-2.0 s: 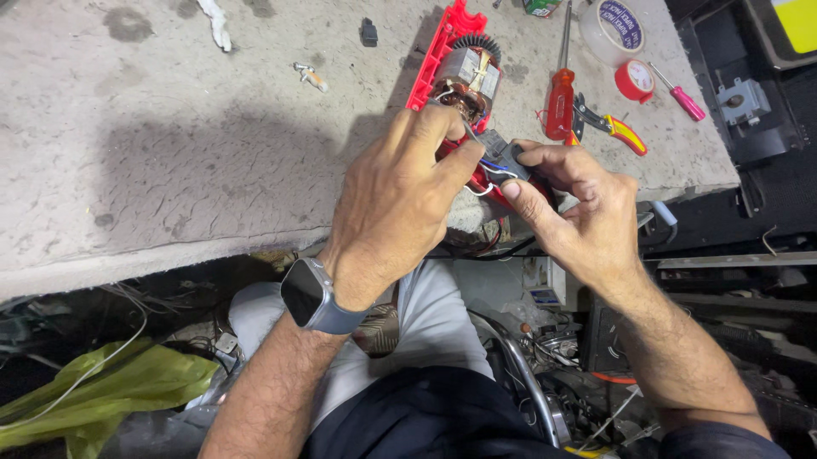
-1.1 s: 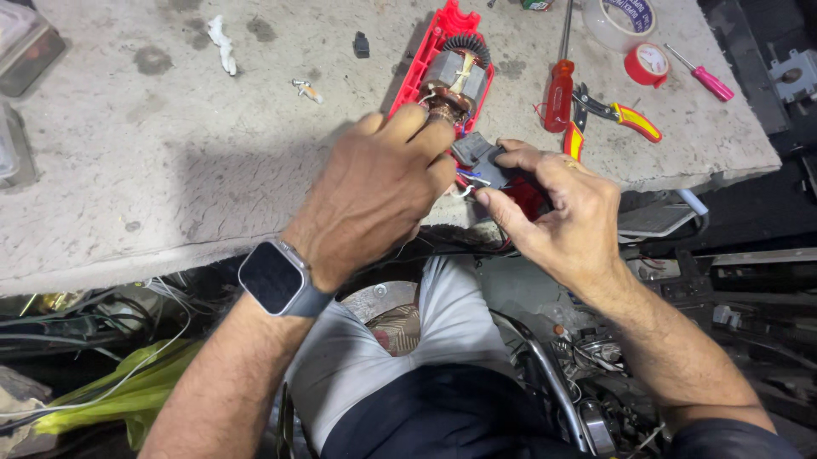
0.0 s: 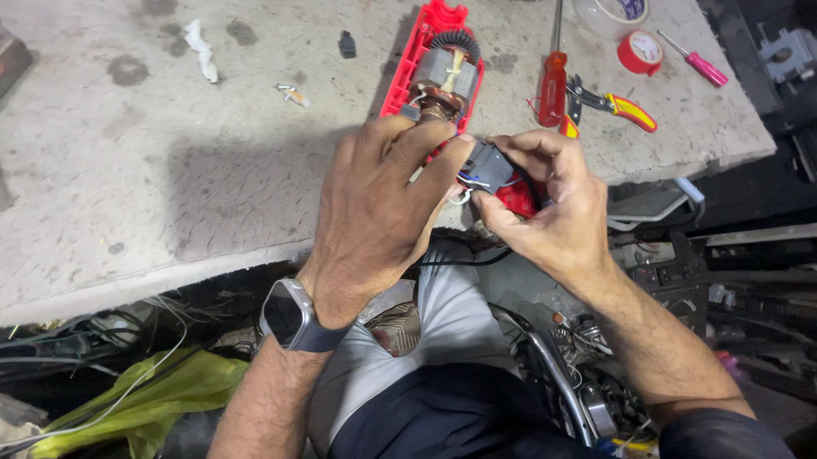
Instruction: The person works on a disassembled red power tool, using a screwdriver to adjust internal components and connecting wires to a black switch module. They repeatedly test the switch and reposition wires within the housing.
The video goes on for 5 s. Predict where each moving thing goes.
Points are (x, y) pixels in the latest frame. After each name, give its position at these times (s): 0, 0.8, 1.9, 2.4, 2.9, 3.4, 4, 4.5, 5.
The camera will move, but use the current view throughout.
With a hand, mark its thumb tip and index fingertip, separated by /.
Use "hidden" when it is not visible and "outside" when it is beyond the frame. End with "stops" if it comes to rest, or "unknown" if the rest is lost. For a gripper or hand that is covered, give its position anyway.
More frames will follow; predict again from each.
red drill housing with exposed motor: (437, 99) (438, 104) (449, 103) (450, 84) (452, 89) (453, 92) (450, 87) (456, 91) (446, 97)
black trigger switch module: (486, 166) (498, 177) (490, 168) (501, 156) (497, 165) (485, 172) (474, 154) (471, 143) (478, 154)
black power cord: (483, 261) (537, 247) (580, 186) (569, 181) (564, 249) (567, 242) (551, 181) (546, 168) (525, 269)
left hand: (440, 188)/(463, 146) (482, 207)/(506, 153) (465, 203)/(504, 116) (468, 189)/(513, 70) (459, 184)/(512, 96) (449, 186)/(505, 105) (460, 179)/(476, 98) (462, 168)/(453, 77) (465, 183)/(481, 106)
right hand: (479, 196)/(521, 139) (526, 227)/(543, 203) (526, 192)/(529, 150) (513, 195)/(522, 132) (536, 180)/(530, 120) (521, 170)/(481, 144) (499, 188)/(503, 140) (491, 169)/(500, 119) (497, 202)/(484, 129)

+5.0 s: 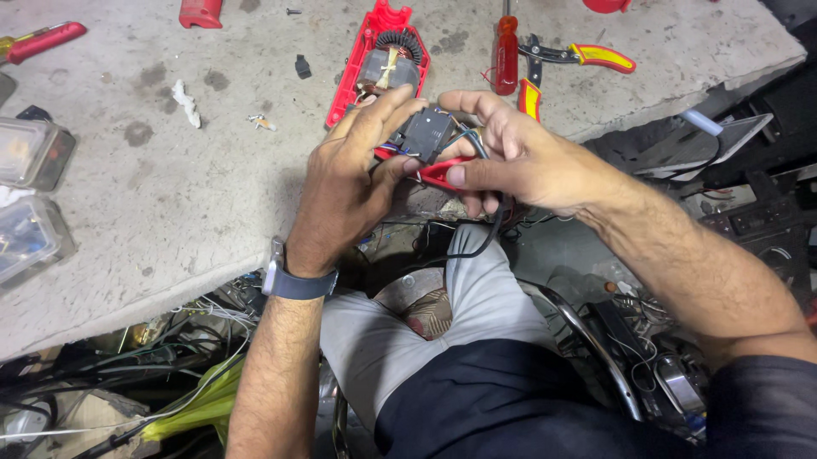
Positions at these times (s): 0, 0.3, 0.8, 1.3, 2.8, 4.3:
black power cord: (492, 235) (484, 251) (485, 245) (490, 219) (462, 237) (462, 237)
left hand: (417, 164)/(408, 90) (416, 170)/(418, 101) (413, 157)/(411, 102) (409, 160)/(397, 98) (418, 171)/(423, 110) (418, 161)/(383, 86)
right hand: (457, 176)/(439, 109) (473, 186)/(463, 120) (460, 181)/(457, 110) (450, 143)/(449, 125) (445, 181)/(449, 121) (440, 172)/(440, 129)

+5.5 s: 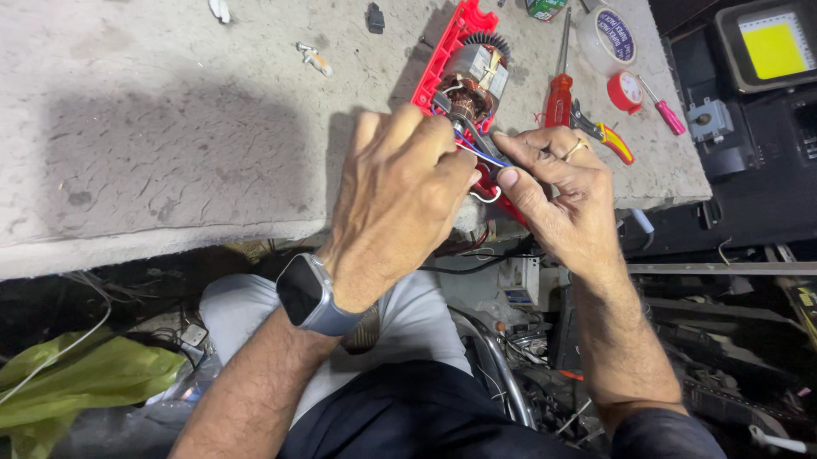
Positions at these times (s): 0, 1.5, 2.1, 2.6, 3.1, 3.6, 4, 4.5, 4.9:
red drill housing with exposed motor: (465, 99) (460, 100) (460, 88) (451, 86) (452, 87) (457, 86) (464, 96) (463, 98) (469, 98)
black trigger switch module: (492, 152) (474, 164) (471, 153) (465, 154) (473, 159) (481, 167) (491, 169) (493, 162) (494, 162)
left hand: (460, 174)/(461, 166) (427, 194)/(434, 180) (436, 153)/(460, 117) (431, 162)/(450, 110) (436, 177)/(454, 120) (434, 170)/(455, 105) (424, 153)/(461, 104) (430, 148)/(422, 40) (457, 126)/(417, 41)
right hand: (504, 176)/(499, 140) (477, 189)/(487, 149) (472, 179)/(479, 136) (464, 192)/(471, 144) (462, 195)/(475, 139) (474, 208)/(485, 148) (487, 209)/(496, 151) (492, 200)/(500, 148) (504, 190)/(503, 141)

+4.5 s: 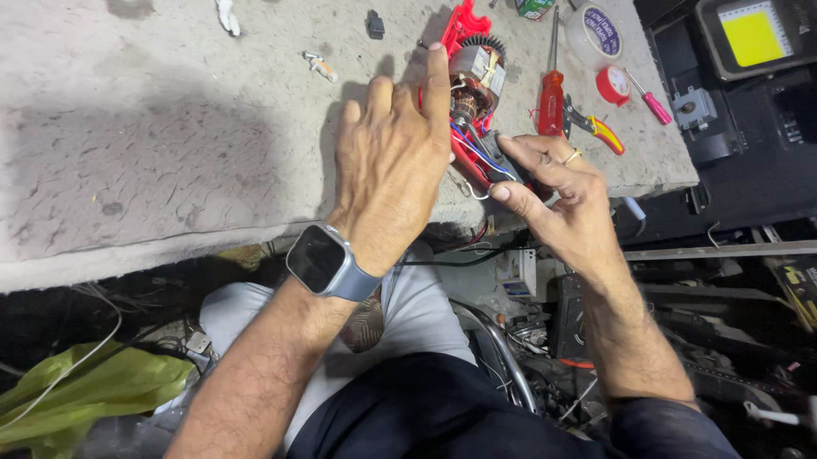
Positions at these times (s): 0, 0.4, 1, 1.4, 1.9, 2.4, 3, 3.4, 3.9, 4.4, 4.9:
red drill housing with exposed motor: (468, 101) (476, 101) (500, 104) (500, 100) (497, 99) (494, 98) (496, 102) (496, 101) stops
black trigger switch module: (498, 159) (499, 160) (532, 155) (527, 153) (521, 154) (524, 152) (528, 151) (524, 154) (534, 149) (524, 157) (523, 153)
black power cord: (479, 260) (479, 260) (497, 266) (497, 262) (496, 258) (504, 254) (499, 260) (498, 256) (496, 249) (493, 241) (509, 244)
left hand: (438, 149)/(430, 48) (466, 127)/(427, 50) (511, 146)/(477, 85) (514, 142)/(465, 75) (516, 145)/(461, 81) (496, 148)/(474, 79) (508, 142)/(466, 71) (513, 141)/(467, 73) (518, 137)/(467, 69) (510, 139)/(471, 83) (509, 154)/(479, 80)
right hand: (499, 195)/(504, 147) (510, 186)/(506, 139) (543, 175)/(527, 129) (538, 173)/(522, 127) (532, 174)/(520, 129) (522, 187)/(519, 127) (538, 175)/(520, 126) (538, 172)/(521, 130) (551, 157)/(526, 128) (529, 188)/(524, 134) (531, 178)/(519, 132)

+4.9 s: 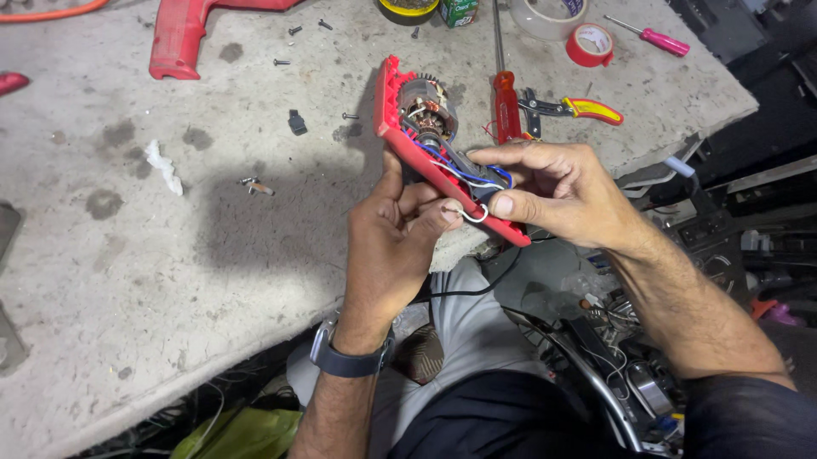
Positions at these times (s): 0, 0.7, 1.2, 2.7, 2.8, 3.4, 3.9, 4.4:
red drill housing with exposed motor: (428, 142) (502, 83) (435, 140) (405, 162) (403, 163) (401, 167) (399, 166) (394, 177)
black trigger switch module: (485, 181) (565, 129) (490, 180) (452, 218) (440, 225) (407, 227) (406, 224) (402, 221)
black power cord: (488, 288) (552, 243) (507, 253) (499, 231) (487, 245) (464, 269) stops
left hand: (454, 201)/(410, 132) (536, 161)/(450, 76) (456, 214)/(434, 156) (472, 257)/(445, 218) (463, 259)/(434, 222) (435, 244)/(399, 226) (427, 238)/(402, 222) (428, 240)/(398, 221)
right hand: (500, 206)/(477, 158) (572, 148)/(546, 107) (496, 215)/(476, 158) (448, 258)/(479, 187) (437, 259)/(470, 194) (442, 296)/(441, 217) (486, 158)/(506, 122) (469, 175)/(482, 134)

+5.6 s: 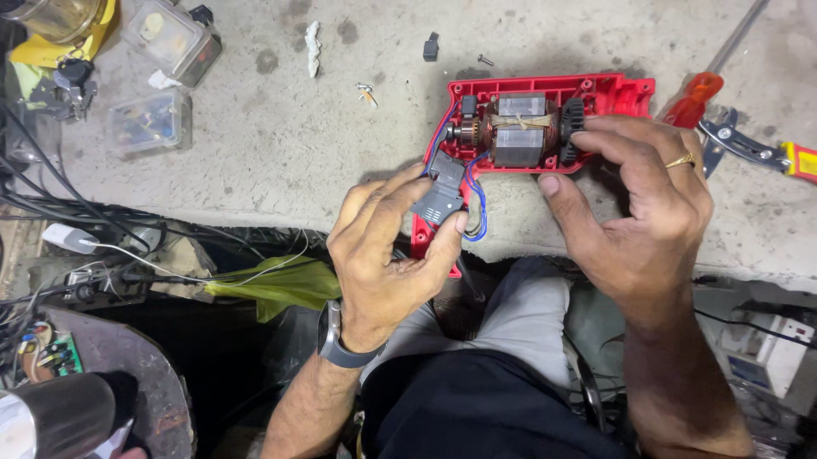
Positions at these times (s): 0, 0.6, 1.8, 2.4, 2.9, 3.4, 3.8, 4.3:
red drill housing with exposed motor: (517, 134) (532, 129) (521, 117) stops
black trigger switch module: (440, 193) (427, 194) (468, 184) (513, 163) (490, 160) (485, 172) (459, 197) (449, 201)
black power cord: (468, 280) (468, 280) (468, 280) (468, 280) (468, 280) (434, 281) (399, 244) hidden
left hand: (459, 213)/(424, 177) (446, 216)/(349, 145) (464, 222)/(349, 159) (396, 206)/(339, 147) (423, 229)/(389, 165) (442, 293)/(392, 221) (378, 263)/(384, 235) (413, 257)/(397, 202)
right hand: (550, 175)/(584, 143) (558, 170)/(589, 154) (491, 204)/(508, 130) (535, 166)/(553, 106) (517, 157)/(534, 82) (515, 174)/(512, 100) (481, 210)/(492, 170) (486, 223)/(499, 168)

